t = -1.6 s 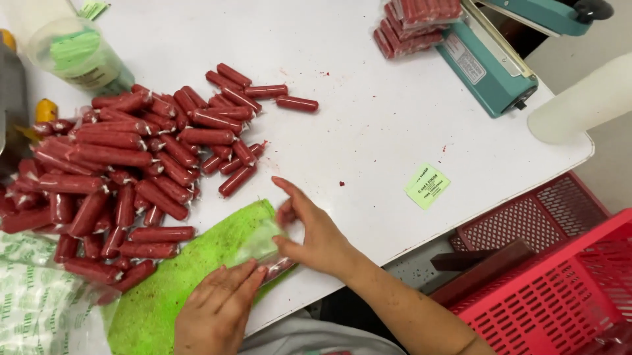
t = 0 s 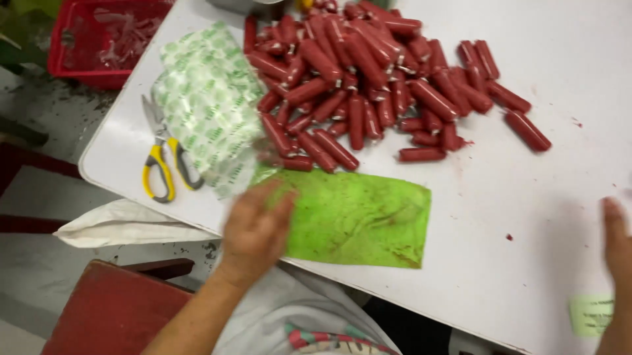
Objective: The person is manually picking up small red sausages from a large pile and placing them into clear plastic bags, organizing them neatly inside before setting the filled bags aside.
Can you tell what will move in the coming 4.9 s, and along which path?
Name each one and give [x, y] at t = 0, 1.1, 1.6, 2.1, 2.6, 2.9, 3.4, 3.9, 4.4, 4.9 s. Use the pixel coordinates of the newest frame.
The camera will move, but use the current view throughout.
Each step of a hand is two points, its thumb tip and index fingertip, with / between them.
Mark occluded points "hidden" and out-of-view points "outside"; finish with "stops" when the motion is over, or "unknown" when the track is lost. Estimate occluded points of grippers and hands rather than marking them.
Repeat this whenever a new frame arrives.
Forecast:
clear plastic bag: hidden [471, 274] [516, 282] [510, 271] [509, 254] [506, 253] [508, 245] [503, 243] [500, 239] [493, 247]
red sausage: hidden hidden hidden [399, 230] [388, 213] [388, 213] [386, 210] [377, 213] stops
red sausage: [336, 149] [336, 149] [336, 149] [336, 149] [366, 174] [387, 192] [384, 193] [377, 193] stops
left hand: [298, 209]/[297, 192] [420, 271]/[401, 276] [449, 129]/[468, 123] [379, 246]/[384, 236] [359, 164]/[367, 156] [380, 220]/[386, 199] [386, 217]/[389, 183] [354, 175]/[369, 159] [228, 50]/[235, 49] outside

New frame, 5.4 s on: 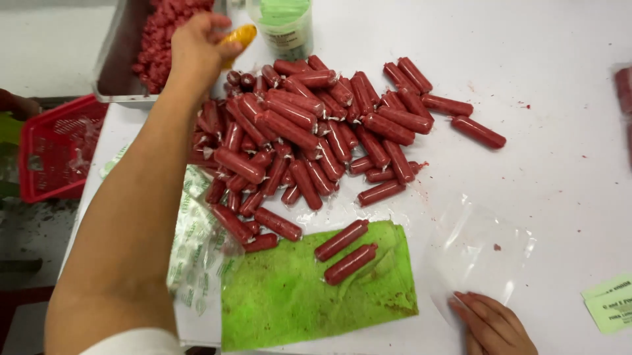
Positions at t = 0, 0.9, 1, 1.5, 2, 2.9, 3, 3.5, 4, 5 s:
clear plastic bag: [481, 254] [504, 268] [507, 268] [505, 270] [493, 264] [490, 260] [493, 262] [487, 259] [483, 258] [488, 268]
yellow wrapped sausage: [237, 41] hidden hidden hidden [175, 227] [177, 247] stops
left hand: [241, 47]/[229, 24] [361, 231]/[363, 232] [363, 229]/[365, 233] [365, 233]/[365, 238] [188, 245]/[177, 226] [405, 164]/[414, 139] [438, 140]/[431, 109] [340, 102]/[319, 83] [277, 220]/[287, 206] [348, 209]/[349, 201]
right hand: [475, 320]/[455, 301] [483, 324]/[467, 314] [484, 324]/[468, 314] [482, 324]/[468, 315] [477, 322]/[461, 312] [484, 326]/[464, 312] [486, 328]/[466, 312] [487, 326]/[464, 310] [484, 325]/[460, 308] [487, 323]/[465, 314]

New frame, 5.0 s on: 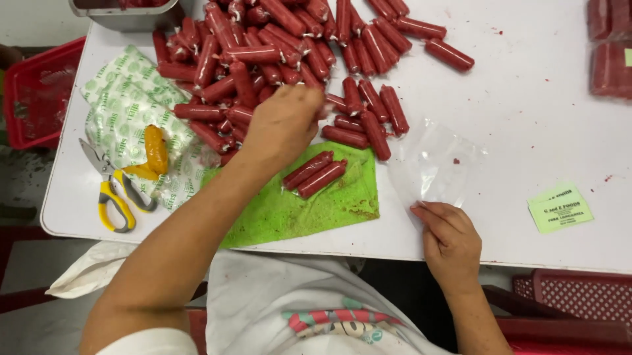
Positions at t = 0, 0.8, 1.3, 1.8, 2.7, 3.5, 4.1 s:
red sausage: [322, 178] [322, 178] [300, 158] [337, 210] stops
red sausage: [307, 170] [303, 154] [282, 143] [309, 158] stops
left hand: [314, 117]/[314, 107] [299, 170]/[315, 142] [288, 175]/[289, 153] [324, 224]/[336, 204] [266, 68]/[279, 58] [378, 71]/[394, 51] outside

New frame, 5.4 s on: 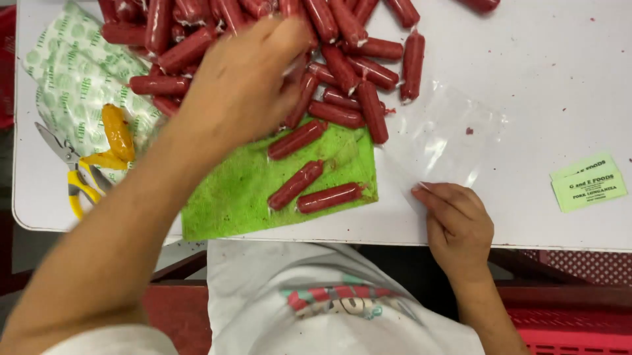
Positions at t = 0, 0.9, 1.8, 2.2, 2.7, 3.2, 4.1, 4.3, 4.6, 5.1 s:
clear plastic bag: [446, 138] [440, 137] [445, 134] [444, 143] [440, 147] [463, 181] [373, 194] [341, 185] [333, 165] [325, 182]
red sausage: [330, 197] [339, 198] [345, 195] [334, 190] [408, 281] hidden hidden hidden hidden hidden
red sausage: [295, 184] [331, 183] [340, 172] [325, 167] [397, 257] hidden hidden hidden hidden hidden
left hand: [291, 68]/[300, 56] [316, 213]/[334, 197] [341, 192]/[356, 168] [324, 197]/[348, 164] [381, 290]/[417, 213] [397, 246]/[396, 195] [382, 220]/[387, 166] [355, 207]/[353, 153] [324, 214]/[330, 174] [321, 212]/[329, 190]
right hand: [441, 200]/[417, 187] [434, 205]/[412, 190] [428, 197]/[407, 192] [428, 212]/[406, 198] [411, 220]/[415, 181] [421, 245]/[392, 206] [361, 264]/[327, 220] [325, 261]/[287, 241] [375, 179]/[378, 147] [366, 189]/[373, 163]

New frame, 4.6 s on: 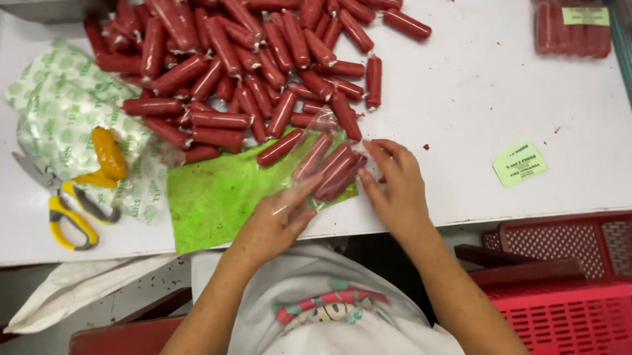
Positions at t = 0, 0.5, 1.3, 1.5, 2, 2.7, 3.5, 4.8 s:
clear plastic bag: [321, 168] [313, 186] [312, 193] [308, 194] [307, 187] [315, 195] [337, 180] [324, 190]
red sausage: hidden hidden hidden hidden [245, 119] [316, 188] hidden hidden
left hand: [317, 213]/[318, 177] [313, 212]/[319, 191] [249, 239]/[277, 222] [259, 86]/[260, 88] [251, 140]/[245, 112] [302, 224]/[304, 207] [286, 214]/[280, 215] [321, 227]/[322, 204]
right hand: [358, 176]/[357, 148] [350, 187]/[354, 164] [345, 184]/[335, 164] [342, 186]/[329, 161] [342, 184]/[330, 157] [356, 180]/[342, 148] [304, 224]/[287, 190] [355, 244]/[348, 237]

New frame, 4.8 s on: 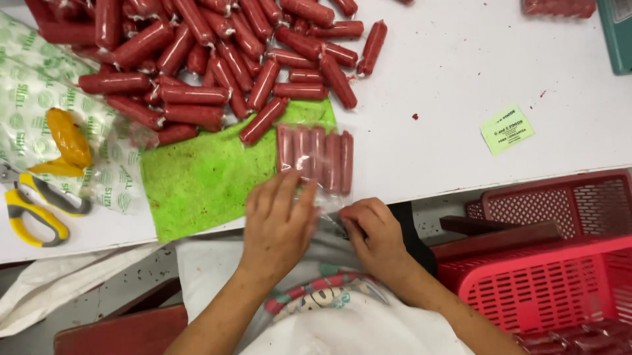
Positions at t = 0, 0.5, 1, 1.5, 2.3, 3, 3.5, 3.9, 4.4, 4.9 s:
clear plastic bag: [312, 168] [316, 162] [314, 168] [289, 177] [306, 172] [306, 172] [307, 174] [321, 174] [313, 180] [335, 192]
green paper label: [507, 131] [507, 131] [507, 131] [507, 131] [514, 134] [400, 190] [283, 176] [319, 173] [334, 181] hidden
left hand: [312, 205]/[311, 181] [337, 200]/[336, 168] [326, 182]/[329, 170] [250, 212]/[202, 176] [183, 204]/[187, 180] [385, 203]/[382, 192] [270, 182]/[271, 181] [312, 183]/[308, 176] [281, 214]/[278, 212] [303, 212]/[295, 167]
right hand: [347, 221]/[340, 214] [345, 214]/[339, 217] [322, 226]/[317, 223] [313, 159]/[291, 137] [497, 149]/[538, 125] [388, 218]/[420, 172] [340, 218]/[334, 133] [341, 212]/[324, 147] [286, 151]/[277, 141] [384, 182]/[386, 188]

